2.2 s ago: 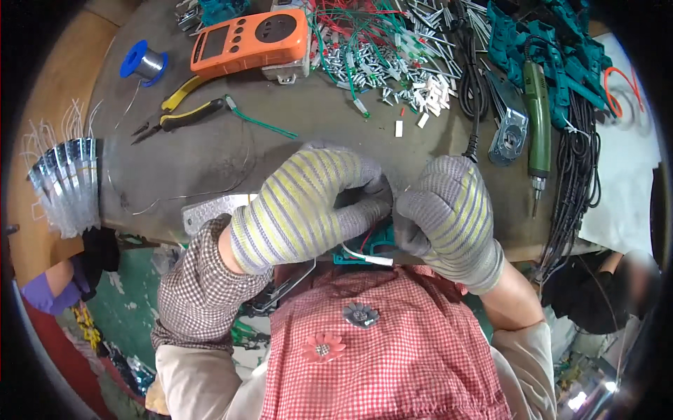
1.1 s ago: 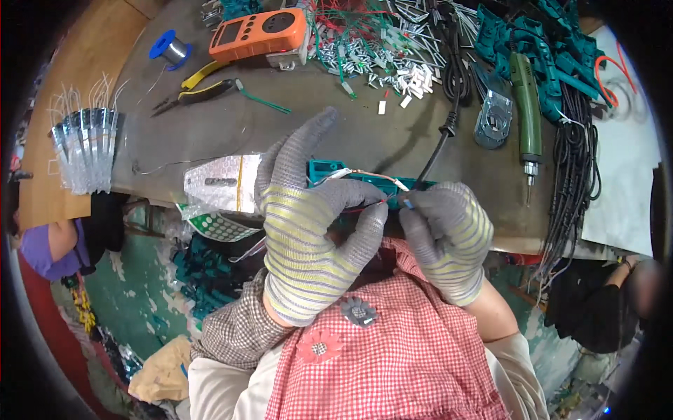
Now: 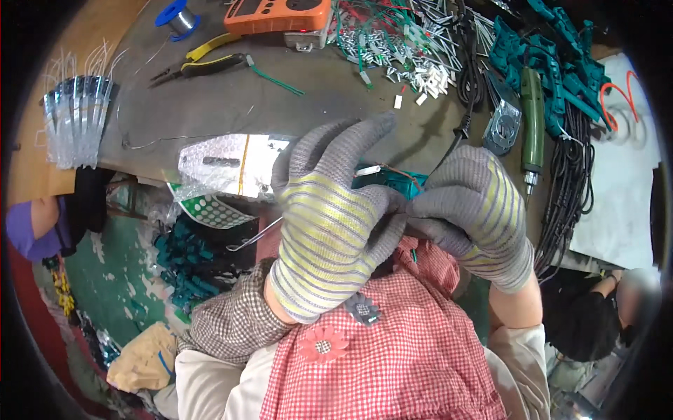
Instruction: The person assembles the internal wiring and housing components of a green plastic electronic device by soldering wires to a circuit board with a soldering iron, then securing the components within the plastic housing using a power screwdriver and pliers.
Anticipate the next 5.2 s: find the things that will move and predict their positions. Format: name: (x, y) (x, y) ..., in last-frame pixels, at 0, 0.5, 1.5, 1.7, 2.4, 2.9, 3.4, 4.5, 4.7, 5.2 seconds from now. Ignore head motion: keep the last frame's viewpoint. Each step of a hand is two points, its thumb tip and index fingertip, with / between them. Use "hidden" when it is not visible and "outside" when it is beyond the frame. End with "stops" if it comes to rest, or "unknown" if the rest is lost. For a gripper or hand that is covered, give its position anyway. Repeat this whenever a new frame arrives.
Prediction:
thin silver solder wire: (156, 141) (156, 141) (156, 141) (156, 141) (156, 141) (156, 141) (156, 141) (134, 139) (132, 137) (142, 125)
white lead wire with sleeve: (367, 170) (367, 170) (367, 170) (367, 170) (367, 170) (355, 175) (341, 175) stops
left hand: (391, 225)/(389, 205) (394, 218)/(391, 198) (389, 232)/(394, 214) (384, 229)/(389, 212) (341, 223)/(320, 178) (341, 194)/(332, 173) (335, 193)/(325, 169) (213, 132)/(211, 125) (228, 135)/(225, 126) (304, 157)/(307, 150)
right hand: (419, 225)/(417, 207) (443, 209)/(441, 198) (423, 227)/(429, 209) (424, 228)/(425, 231) (436, 158)/(440, 135) (371, 171)/(365, 157) (358, 175)/(358, 159) (450, 41)/(454, 36) (445, 12)/outside (519, 11)/outside

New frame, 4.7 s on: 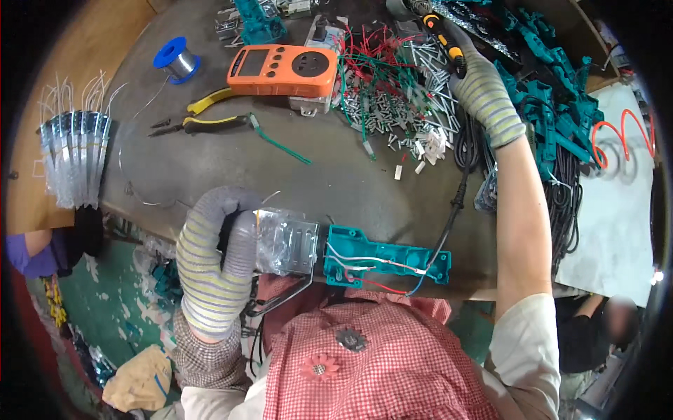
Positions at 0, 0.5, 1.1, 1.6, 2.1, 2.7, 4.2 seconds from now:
black and orange soldering iron: (437, 29) (523, 80) (474, 222) (470, 219) (513, 240) (496, 237) (457, 184)
thin silver solder wire: (145, 202) (160, 202) (175, 206) (177, 207) (179, 216) (188, 216) (205, 194)
left hand: (246, 216)/(243, 205) (323, 251)/(324, 242) (340, 252)/(350, 246) (334, 243)/(340, 232) (358, 295)/(366, 289) (368, 278)/(375, 271) (360, 241)/(366, 236)
right hand: (448, 67)/(451, 49) (525, 83)/(531, 67) (532, 185)/(506, 189) (531, 186)/(507, 189) (557, 201)/(535, 199) (540, 199)/(519, 193) (487, 130)/(471, 132)

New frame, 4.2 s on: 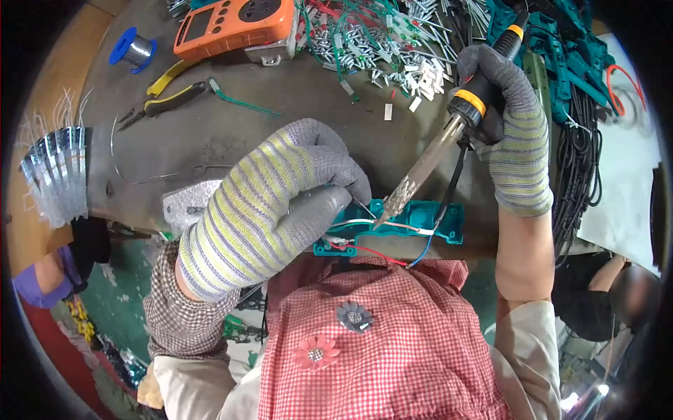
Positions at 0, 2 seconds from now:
black and orange soldering iron: (463, 113) outside
left hand: (340, 202)/(348, 194) (350, 250)/(352, 206)
right hand: (492, 50)/(471, 55) outside

